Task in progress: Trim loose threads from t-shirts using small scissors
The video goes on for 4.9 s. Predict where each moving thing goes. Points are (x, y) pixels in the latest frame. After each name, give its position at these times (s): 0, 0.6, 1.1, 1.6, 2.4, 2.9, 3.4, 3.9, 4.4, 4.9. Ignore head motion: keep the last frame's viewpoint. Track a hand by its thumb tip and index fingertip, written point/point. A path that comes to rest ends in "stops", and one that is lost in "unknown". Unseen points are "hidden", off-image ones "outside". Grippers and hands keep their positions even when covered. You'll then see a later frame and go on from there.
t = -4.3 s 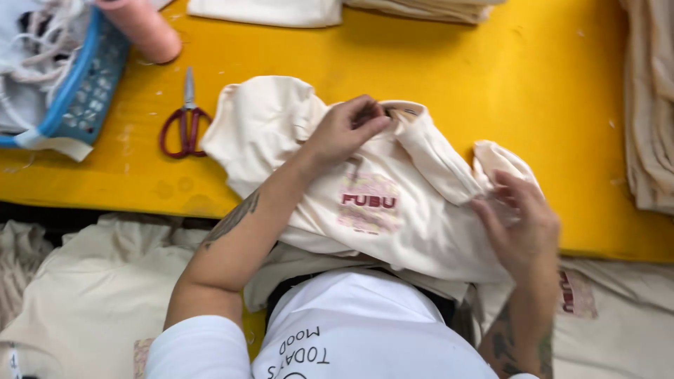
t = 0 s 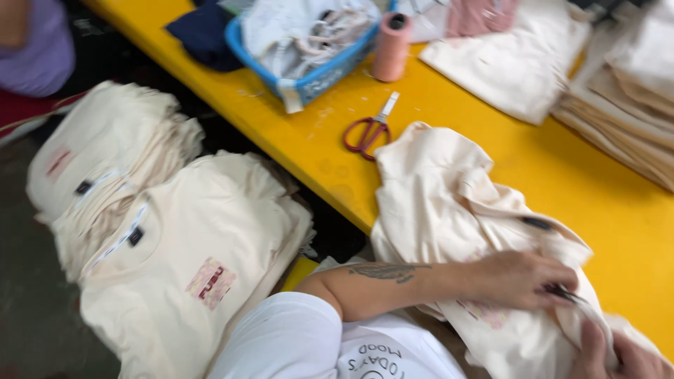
cream FUBU t-shirt: (490, 242) (504, 273) (516, 280) (515, 284) (508, 283) (510, 282) (515, 284) (521, 286) stops
small pink thread snips with black blades: (561, 292) (539, 292) (538, 298) (565, 330) (568, 338) (560, 314) (565, 316) (557, 328) (552, 320) (544, 301)
left hand: (571, 307)/(571, 294) (569, 309)/(574, 302) (558, 310)/(564, 305) (566, 342)/(588, 327) (569, 349)/(575, 332) (565, 329)/(568, 309) (565, 326)/(571, 313) (576, 332)/(586, 327) (573, 324)/(584, 322) (566, 309)/(574, 310)
right hand: (595, 323)/(592, 329) (606, 330)/(577, 332) (571, 330)/(596, 315) (592, 350)/(585, 347) (590, 349)/(584, 349) (554, 337)/(603, 341) (556, 339)/(611, 337) (555, 332)/(609, 326) (571, 333)/(606, 322) (571, 331)/(603, 321)

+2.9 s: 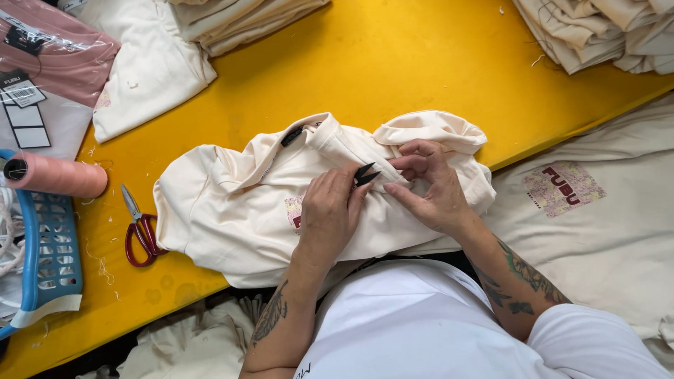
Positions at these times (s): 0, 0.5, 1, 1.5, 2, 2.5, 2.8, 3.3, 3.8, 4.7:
cream FUBU t-shirt: (321, 200) (325, 197) (326, 196) (322, 197) (324, 197) (324, 196) (325, 196) (324, 196) (325, 196) (312, 210)
small pink thread snips with black blades: (360, 178) (365, 174) (368, 190) (355, 194) (338, 191) (347, 201) (357, 203) (347, 196) (318, 198) (272, 188)
left hand: (372, 182)/(361, 168) (372, 180)/(367, 166) (378, 175)/(375, 166) (366, 178)/(366, 170) (353, 175)/(354, 171) (358, 181)/(359, 174) (366, 177)/(365, 175) (364, 179)/(364, 176) (349, 190)/(349, 186) (294, 189)/(291, 175)
right hand: (386, 185)/(404, 150) (389, 183)/(401, 142) (383, 182)/(390, 141) (384, 174)/(384, 144) (383, 172)/(384, 143) (382, 167)/(386, 133) (381, 170)/(388, 136) (379, 171)/(390, 138) (381, 171)/(390, 137) (330, 190)/(326, 167)

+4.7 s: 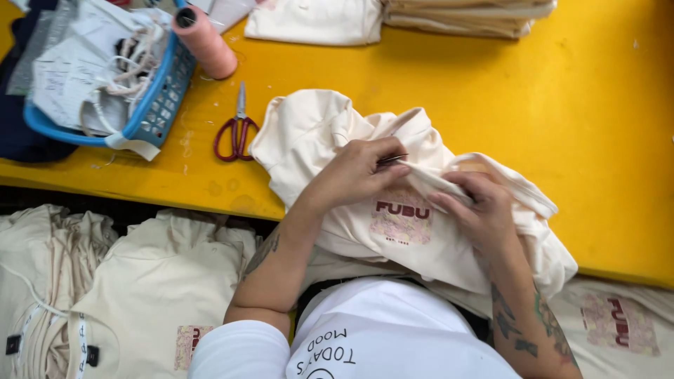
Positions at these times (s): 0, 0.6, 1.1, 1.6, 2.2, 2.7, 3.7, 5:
small pink thread snips with black blades: (386, 161) (400, 182) (405, 188) (404, 185) (412, 199) (414, 203) (415, 198) (360, 143)
left hand: (407, 173)/(410, 160) (404, 192)/(416, 168) (405, 193)/(418, 173) (406, 190)/(418, 174) (415, 202)/(423, 184) (416, 203)/(423, 188) (418, 198)/(419, 191) (376, 160)/(374, 126)
right hand: (430, 193)/(440, 173) (438, 185)/(424, 183) (436, 182)/(422, 184) (451, 178)/(424, 174) (438, 190)/(440, 157) (431, 191)/(434, 160) (430, 188)/(433, 157) (410, 209)/(421, 175)

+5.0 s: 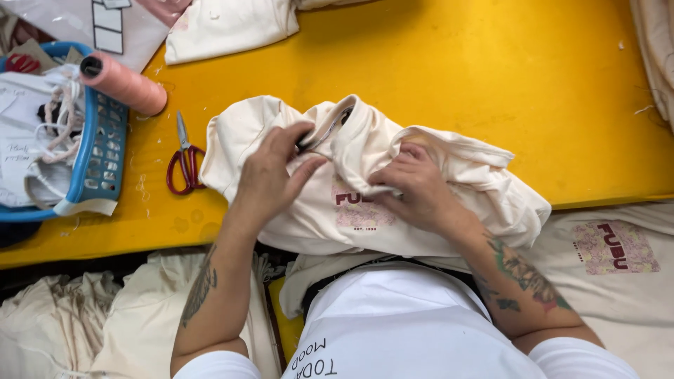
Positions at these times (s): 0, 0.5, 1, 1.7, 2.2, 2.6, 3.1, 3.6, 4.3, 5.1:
cream FUBU t-shirt: (369, 184) (378, 164) (415, 92) (421, 70) (409, 36) (409, 48) (397, 42) (395, 53) (395, 48) (397, 56)
small pink thread snips with black blades: (302, 144) (240, 136) (218, 124) (181, 105) (181, 105) (181, 105) (181, 105) (181, 105) (181, 105) (187, 111)
left hand: (321, 158)/(308, 125) (256, 148)/(246, 137) (162, 64)/(145, 49) (163, 16)/(167, 11) (260, 128)/(263, 126) (265, 144)/(261, 135) (262, 128)/(255, 126) (254, 129)/(250, 127) (251, 129)/(249, 126) (185, 115)/(175, 96)
right hand: (373, 195)/(375, 159) (479, 127)/(501, 133) (614, 2)/(616, 23) unknown

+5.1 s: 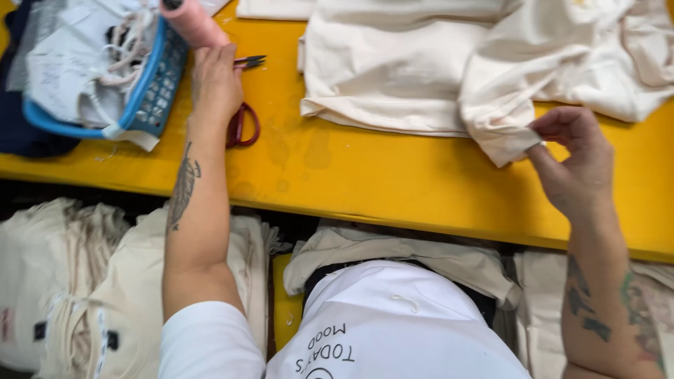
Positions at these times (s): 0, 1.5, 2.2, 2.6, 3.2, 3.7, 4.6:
cream FUBU t-shirt: (463, 58) (452, 62) (471, 66) (470, 61) (447, 44) (452, 19) (463, 14)
small pink thread snips with black blades: (241, 64) (488, 145) (239, 66) stops
left hand: (239, 67)/(235, 46) (494, 159)/(493, 138) (243, 71)/(232, 53) (306, 94)/(305, 98) (265, 56)/(256, 45) (278, 48)/(279, 37) (278, 50)/(282, 39)
right hand: (524, 136)/(544, 122) (518, 154)/(527, 152) (639, 162)/outside (623, 134)/(635, 123) outside (650, 38)/(669, 50) (668, 40)/outside

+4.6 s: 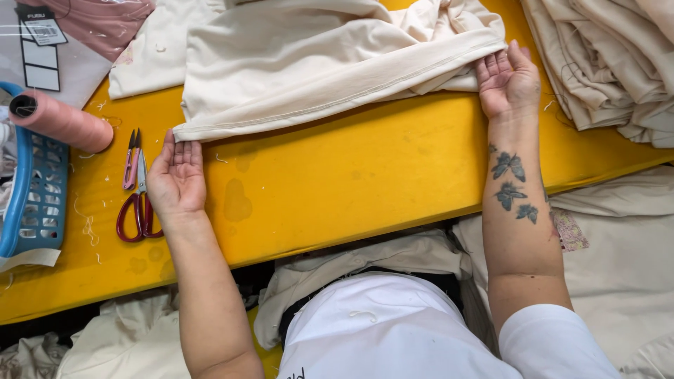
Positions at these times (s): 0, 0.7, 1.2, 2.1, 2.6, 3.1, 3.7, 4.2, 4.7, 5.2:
cream FUBU t-shirt: (337, 63) (349, 130) (358, 122) (370, 110) (378, 111) (381, 151) (343, 187) (350, 218) (358, 254) (342, 212)
red-handled scissors: (141, 201) (141, 201) (141, 201) (141, 201) (120, 231) (132, 225) stops
left hand: (168, 146)/(169, 133) (183, 160)/(180, 157) (150, 244)/(142, 233) (157, 238)/(131, 235) (121, 246)/(99, 237) (206, 264)/(215, 262) (130, 302)/(143, 261) unknown
right hand: (510, 43)/(521, 41) (650, 82)/(656, 49) (536, 115)/(555, 102) (390, 133)/(380, 135) (456, 103)/(445, 102) (590, 224)/(583, 220) (586, 233)/(564, 221) unknown

